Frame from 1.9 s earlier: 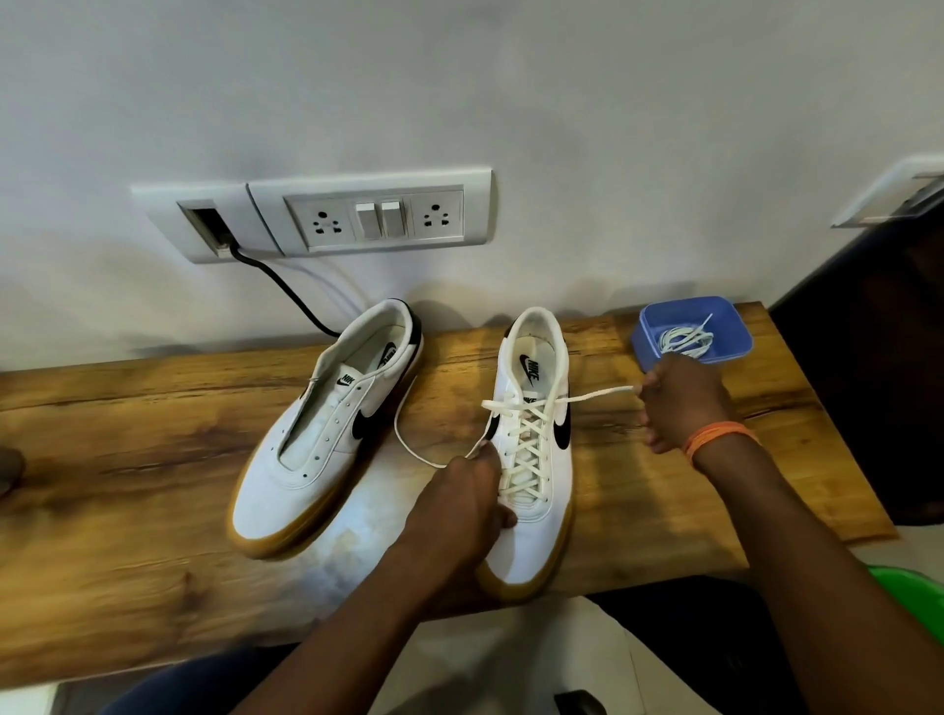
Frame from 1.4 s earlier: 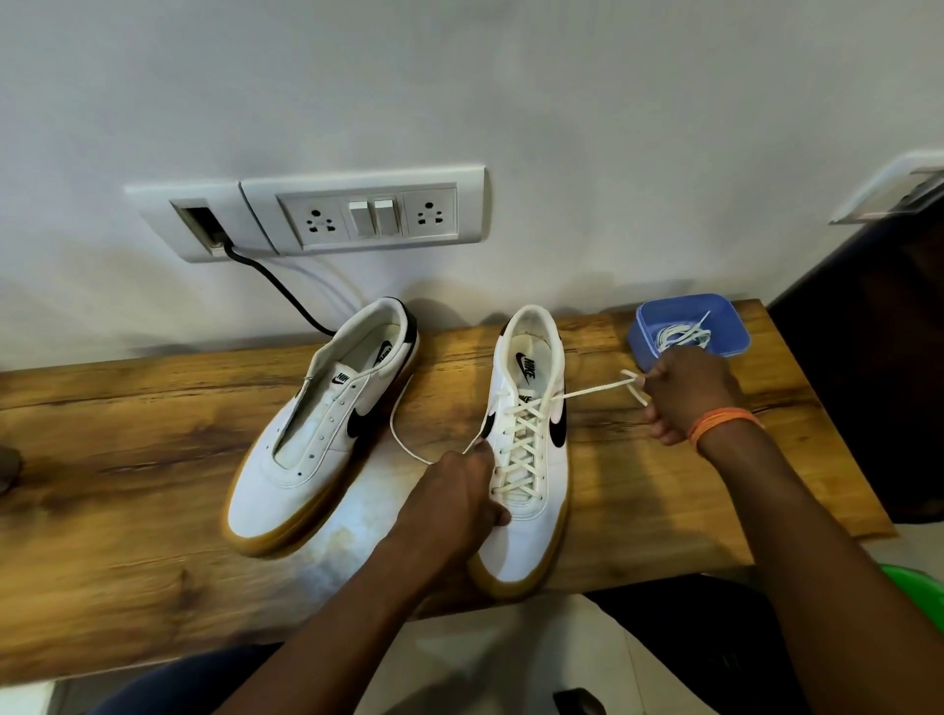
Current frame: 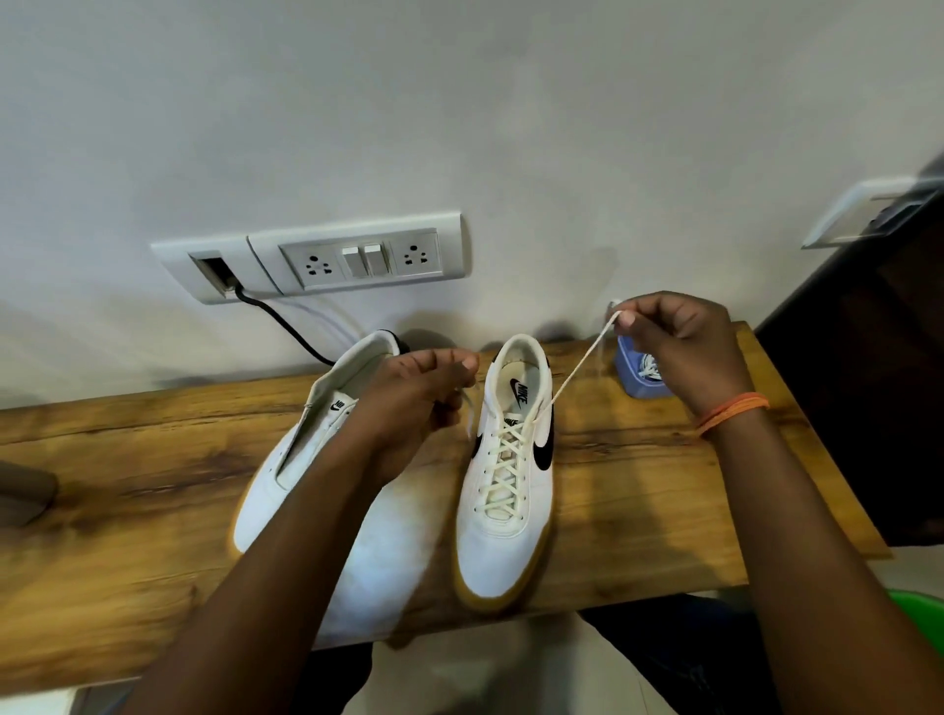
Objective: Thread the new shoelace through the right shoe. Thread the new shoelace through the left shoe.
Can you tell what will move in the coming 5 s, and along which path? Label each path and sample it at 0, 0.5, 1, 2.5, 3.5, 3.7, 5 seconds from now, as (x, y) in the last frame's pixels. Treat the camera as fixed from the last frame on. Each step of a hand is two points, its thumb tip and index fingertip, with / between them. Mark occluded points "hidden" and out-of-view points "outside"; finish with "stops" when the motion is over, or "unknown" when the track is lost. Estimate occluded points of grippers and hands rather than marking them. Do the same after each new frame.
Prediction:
white Nike sneaker: (506, 472) (506, 472) (506, 472) (506, 472) (551, 433) (555, 423) (550, 421)
white Nike sneaker: (313, 435) (313, 435) (313, 435) (313, 435) (313, 435) (313, 435) (427, 478)
white shoelace: (510, 450) (520, 429) (513, 440) (505, 458) (551, 416) (556, 404) (556, 405)
left hand: (473, 367)/(479, 369) (545, 319)/(558, 299) (509, 384)/(516, 373) (505, 393)/(515, 393) (535, 470)/(529, 409) (536, 464)/(542, 397) (455, 558)/(408, 475)
right hand: (624, 315)/(615, 317) (571, 329)/(556, 322) (535, 376)/(534, 374) (528, 384)/(534, 384) (520, 504)/(571, 400) (525, 495)/(573, 387) (453, 526)/(466, 451)

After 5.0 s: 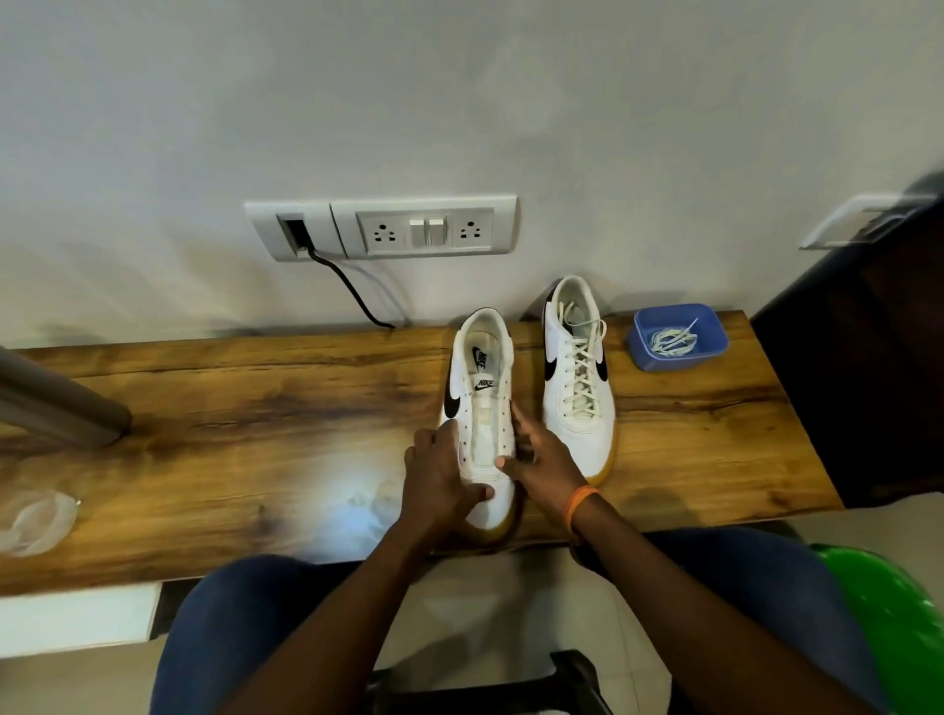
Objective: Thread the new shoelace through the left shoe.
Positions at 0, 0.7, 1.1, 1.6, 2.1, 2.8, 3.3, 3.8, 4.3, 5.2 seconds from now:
white Nike sneaker: (481, 420) (488, 417) (485, 419) (471, 440) stops
white shoelace: (673, 342) (664, 329) (658, 321) (546, 480) (491, 515) (505, 474) (511, 427) (500, 458) (512, 473) (516, 517)
left hand: (494, 490)/(453, 422) (497, 486)/(457, 417) (494, 481)/(454, 420) (555, 507)/(542, 450) (503, 524)/(492, 515) (430, 483)/(434, 478) (395, 421)/(397, 410) (378, 406)/(413, 399) (429, 456)/(428, 455) (494, 430)/(494, 401)
right hand: (493, 464)/(505, 404) (657, 348)/(653, 339) (679, 316)/(675, 320) (580, 491)/(579, 473) (511, 509)/(503, 482) (590, 433)/(587, 442) (657, 423)/(643, 409) (632, 416)/(633, 409) (505, 440)/(500, 444) (517, 441)/(505, 459)

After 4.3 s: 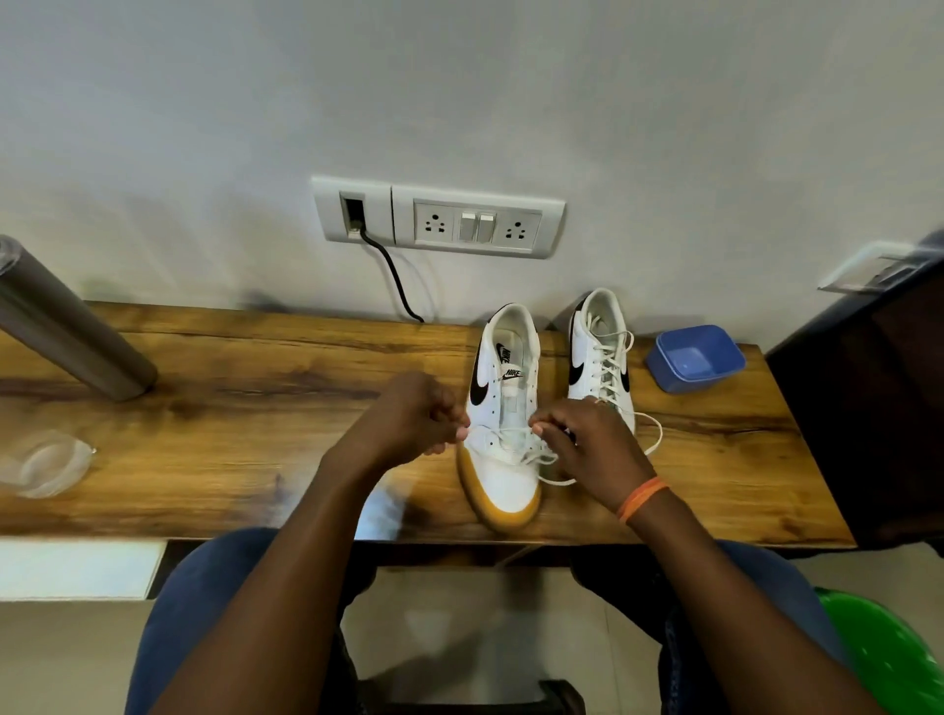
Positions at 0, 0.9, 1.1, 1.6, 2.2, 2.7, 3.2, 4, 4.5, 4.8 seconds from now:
white shoelace: (543, 457) (545, 498) (547, 495) (537, 427) (526, 413) (549, 439) (536, 452) (455, 416) (453, 425) (511, 436)
left hand: (462, 431)/(461, 431) (533, 407)/(534, 382) (548, 446)/(560, 421) (401, 370)/(407, 366) (413, 357)/(418, 360) (499, 398)/(510, 405) (526, 436)/(542, 387) (394, 340)/(401, 329) (384, 357)/(385, 355) (505, 417)/(512, 378)
right hand: (538, 423)/(532, 428) (551, 423)/(539, 440) (549, 422)/(531, 435) (588, 414)/(575, 428) (574, 427)/(568, 444) (553, 423)/(546, 443) (564, 434)/(556, 446) (584, 434)/(574, 447) (588, 432)/(590, 457) (576, 424)/(585, 450)

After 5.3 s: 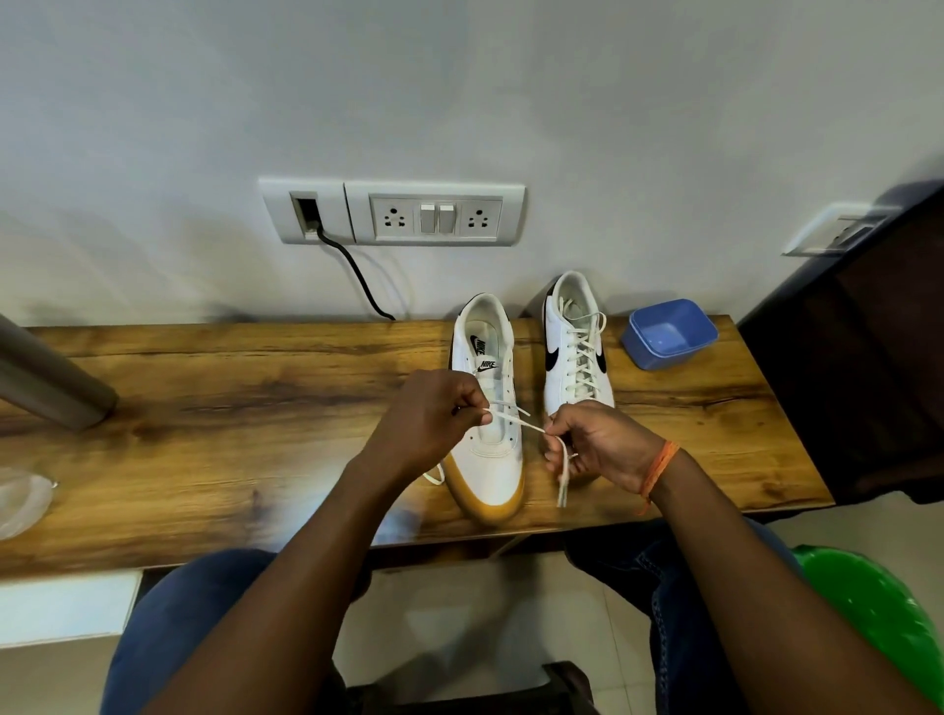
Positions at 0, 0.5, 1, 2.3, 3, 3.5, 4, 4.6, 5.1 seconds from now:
white shoelace: (509, 420) (473, 424) (475, 426) (394, 440) (386, 431) (396, 434) stops
left hand: (490, 415)/(486, 419) (474, 430)/(471, 412) (480, 391)/(465, 379) (501, 397)/(502, 402) (474, 423)/(474, 430) (501, 432)/(505, 432) (489, 435)/(502, 442) (494, 445)/(502, 443) (509, 441)/(513, 431)
right hand: (545, 428)/(550, 450) (598, 363)/(601, 378) (584, 364)/(583, 377) (498, 417)/(505, 414) (521, 420)/(529, 425) (542, 442)/(525, 439) (515, 448)/(523, 436) (519, 451)/(523, 436) (515, 459)/(523, 441)

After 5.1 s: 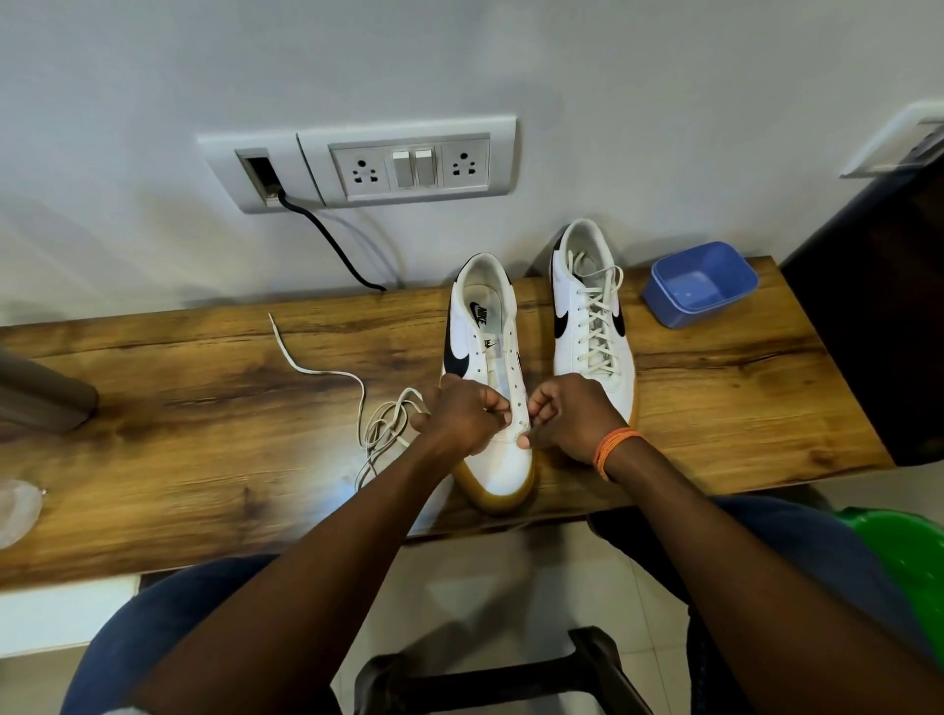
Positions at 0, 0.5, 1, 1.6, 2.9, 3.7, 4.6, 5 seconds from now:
white shoelace: (388, 423) (384, 424) (387, 427) (447, 423) (418, 439) (448, 418) (519, 433) (479, 401)
left hand: (516, 420)/(519, 410) (497, 411)/(502, 410) (504, 417)/(509, 418) (445, 425)/(440, 391) (505, 481)/(519, 428) (514, 464)/(511, 446) (512, 440)/(503, 404) (448, 354)/(458, 351)
right hand: (521, 443)/(530, 422) (520, 418)/(528, 424) (648, 426)/(652, 434) (617, 410)/(608, 399) (544, 435)/(553, 421) (597, 413)/(589, 376) (559, 423)/(568, 405) (492, 414)/(489, 435)

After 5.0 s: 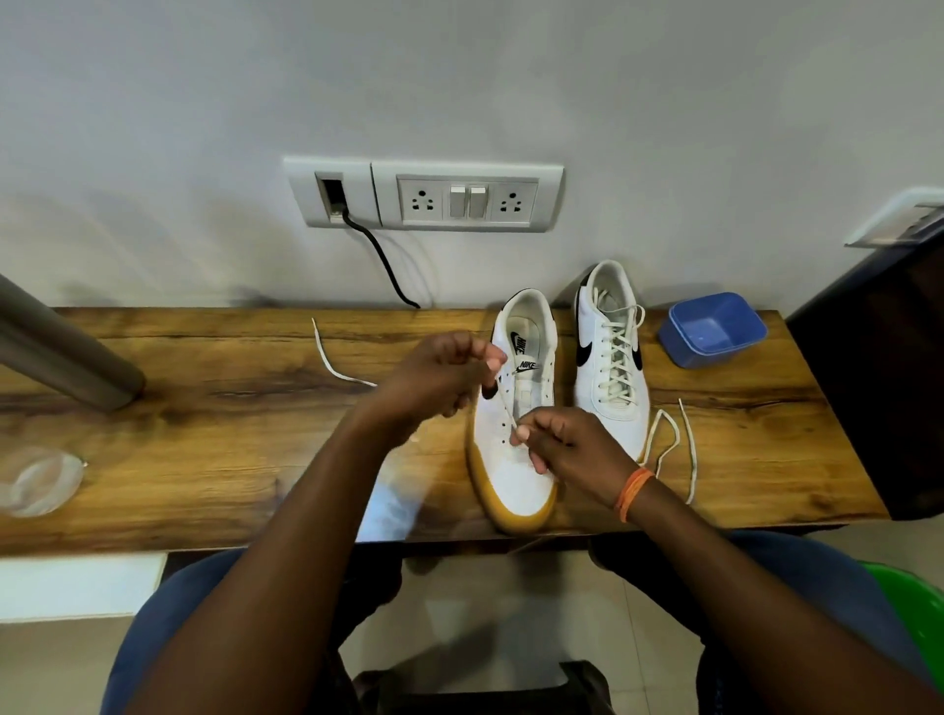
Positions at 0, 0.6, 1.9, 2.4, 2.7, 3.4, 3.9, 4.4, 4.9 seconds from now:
white shoelace: (513, 413) (540, 440) (553, 422) (646, 437) (655, 440) stops
left hand: (491, 367)/(499, 366) (555, 408)/(569, 403) (501, 394)/(503, 402) (515, 407)/(512, 387) (458, 411)/(463, 419) (492, 453)/(495, 446) (489, 450)/(491, 445) (488, 447)/(496, 446) (491, 445)/(495, 453)
right hand: (522, 427)/(517, 446) (535, 426)/(523, 382) (572, 410)/(564, 416) (521, 422)/(514, 407) (529, 427)/(526, 424) (516, 435)/(515, 437) (512, 434)/(509, 440) (506, 446)/(511, 442) (507, 441)/(510, 435)

